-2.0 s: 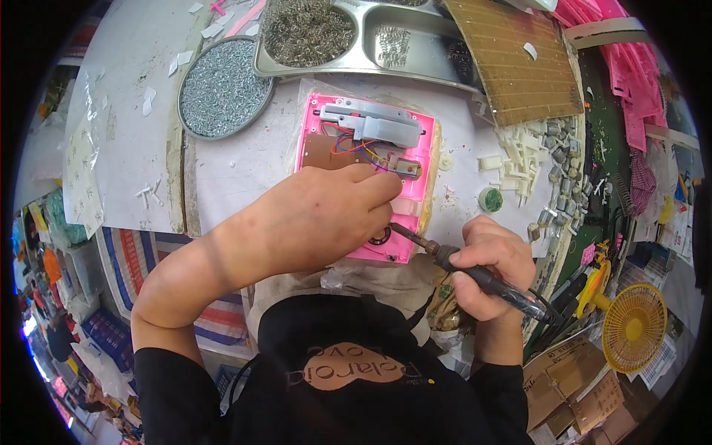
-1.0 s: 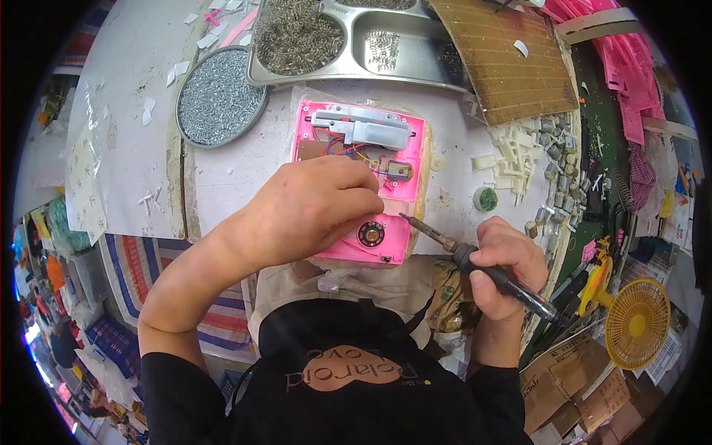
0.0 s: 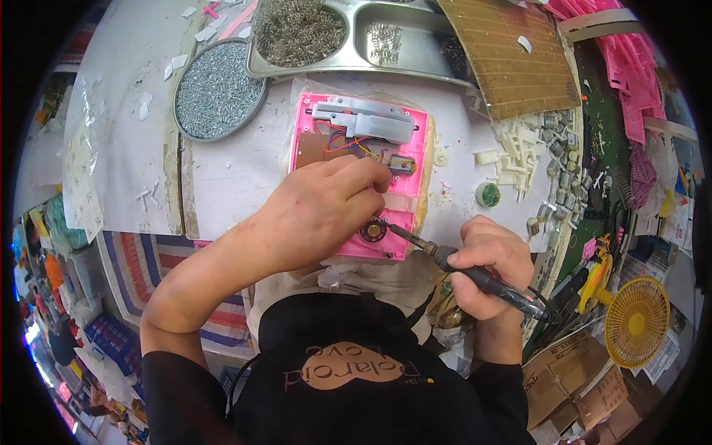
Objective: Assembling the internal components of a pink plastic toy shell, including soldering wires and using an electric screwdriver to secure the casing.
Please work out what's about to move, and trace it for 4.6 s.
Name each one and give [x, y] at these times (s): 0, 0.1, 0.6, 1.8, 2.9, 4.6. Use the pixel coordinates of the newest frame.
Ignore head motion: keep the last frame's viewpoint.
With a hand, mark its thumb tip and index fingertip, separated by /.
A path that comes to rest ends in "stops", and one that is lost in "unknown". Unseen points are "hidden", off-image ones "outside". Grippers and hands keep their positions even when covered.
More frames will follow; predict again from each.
soldering iron: [469, 270] [469, 270] [480, 267] [634, 243] hidden hidden
pink toy shell with electronics: [363, 156] [361, 156] [363, 155] [388, 181] [384, 187] [357, 192]
left hand: [362, 218]/[375, 206] [362, 218]/[375, 206] [363, 216]/[373, 204] [330, 211]/[352, 203] [369, 187]/[391, 162] [395, 143]/[411, 118]
right hand: [452, 273]/[455, 260] [450, 273]/[453, 259] [467, 272]/[475, 256] [633, 220]/[633, 219] [411, 166]/[425, 170] unknown

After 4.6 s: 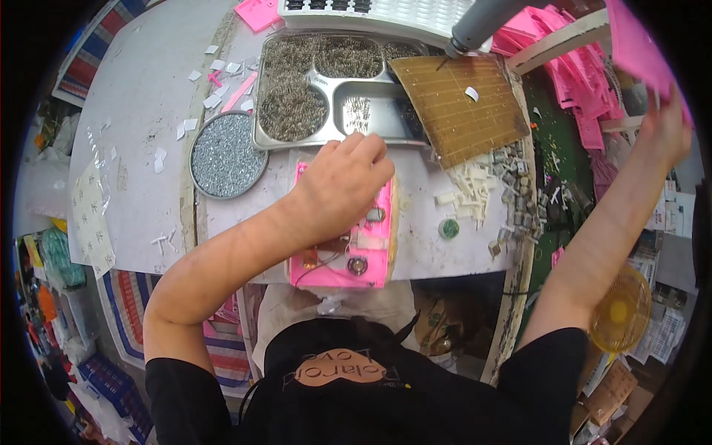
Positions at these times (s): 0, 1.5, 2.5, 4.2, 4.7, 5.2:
pink plastic back cover: hidden [351, 322] [344, 225] stops
left hand: [366, 198]/[376, 177] [335, 262]/[354, 248] [322, 233]/[295, 176] [279, 193]/[269, 198] [292, 182]/[278, 190] [310, 186]/[289, 183]

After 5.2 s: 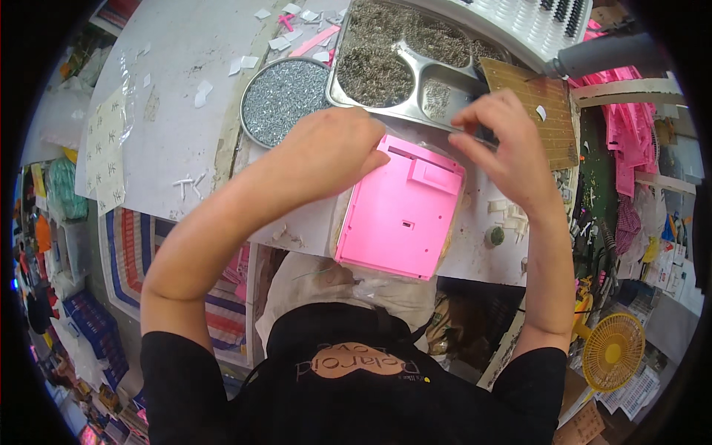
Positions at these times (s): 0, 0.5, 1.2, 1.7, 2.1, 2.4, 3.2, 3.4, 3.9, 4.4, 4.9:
gray electric screwdriver: [606, 53] [606, 53] [606, 53] [589, 56] [575, 58] [561, 61] [579, 327] [570, 330] [577, 321] [524, 353] [519, 339]
left hand: [383, 158]/[360, 149] [274, 113]/[264, 110] [303, 124]/[289, 123] [416, 255]/[419, 246] [401, 248]/[414, 224] [278, 108]/[271, 103] [397, 259]/[401, 253] [392, 259]/[395, 251] [285, 97]/[275, 94] [387, 240]/[372, 242] [390, 242]/[382, 239]
right hand: [453, 138]/[459, 127] [308, 95]/[308, 90] [437, 220]/[443, 212] [449, 225]/[453, 210] [492, 206]/[498, 194] [608, 42]/[596, 16] [522, 360]/[544, 288] [493, 354]/[517, 289] [524, 339]/[536, 278] [450, 331]/[470, 313] [441, 313]/[459, 292]

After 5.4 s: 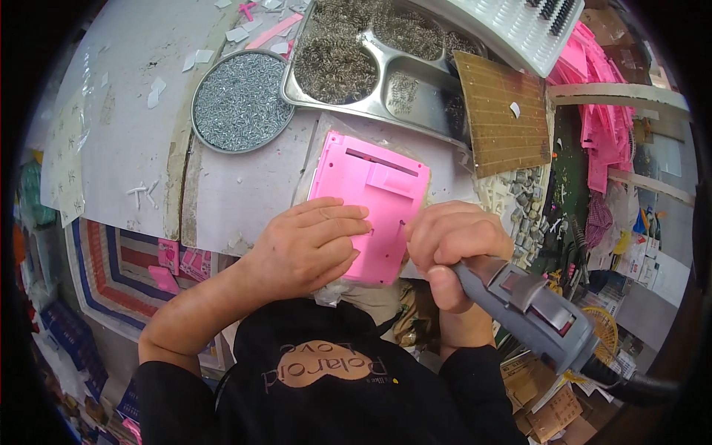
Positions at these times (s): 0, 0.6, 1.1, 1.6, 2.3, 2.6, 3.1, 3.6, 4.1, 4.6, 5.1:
gray electric screwdriver: [517, 306] [544, 184] [565, 298] [515, 127] [519, 151] [475, 136] [482, 287] [441, 302] [417, 300] [429, 369] [361, 389]
left hand: [351, 251]/[333, 254] [350, 252]/[332, 257] [346, 240]/[355, 228] [248, 117]/[242, 110] [260, 126]/[247, 129] [298, 190]/[287, 183] [312, 228]/[299, 218] [287, 241]/[283, 235] [286, 241]/[270, 237] [296, 258]/[302, 239] [308, 260]/[330, 233]
right hand: [421, 280]/[442, 258] [464, 164]/[470, 150] [493, 375]/[475, 294] [418, 109]/[405, 72] [383, 125]/[396, 113] [336, 140]/[353, 120] [364, 370]/[351, 249] [305, 314]/[316, 245] [283, 275]/[290, 254] [309, 389]/[311, 315] [264, 339]/[281, 315]

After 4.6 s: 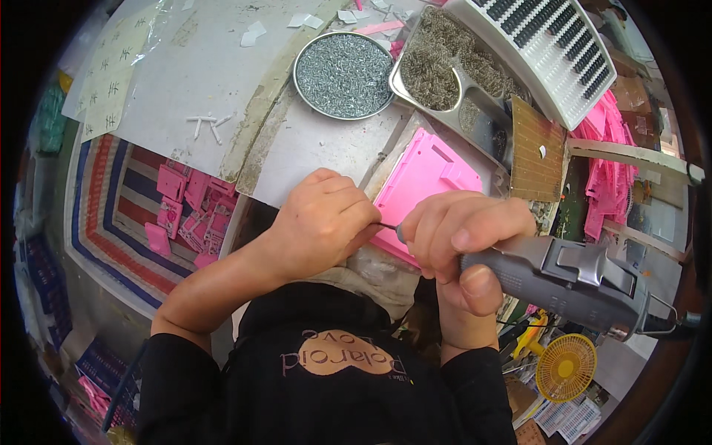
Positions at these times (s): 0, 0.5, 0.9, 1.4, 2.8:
pink plastic back cover: [425, 187] [425, 187] [497, 216] [490, 213] [196, 208]
gray electric screwdriver: [545, 278] [470, 322] [582, 282] [569, 268] [618, 185]
left hand: [362, 228]/[380, 210] [366, 234]/[397, 213] [406, 227]/[438, 219] [401, 229]/[425, 220] [202, 209]/[188, 204]
right hand: [470, 299]/[465, 242] [366, 284]/[385, 262] [558, 270]/[567, 233] [523, 238]/[530, 224] [555, 216]/[590, 204]

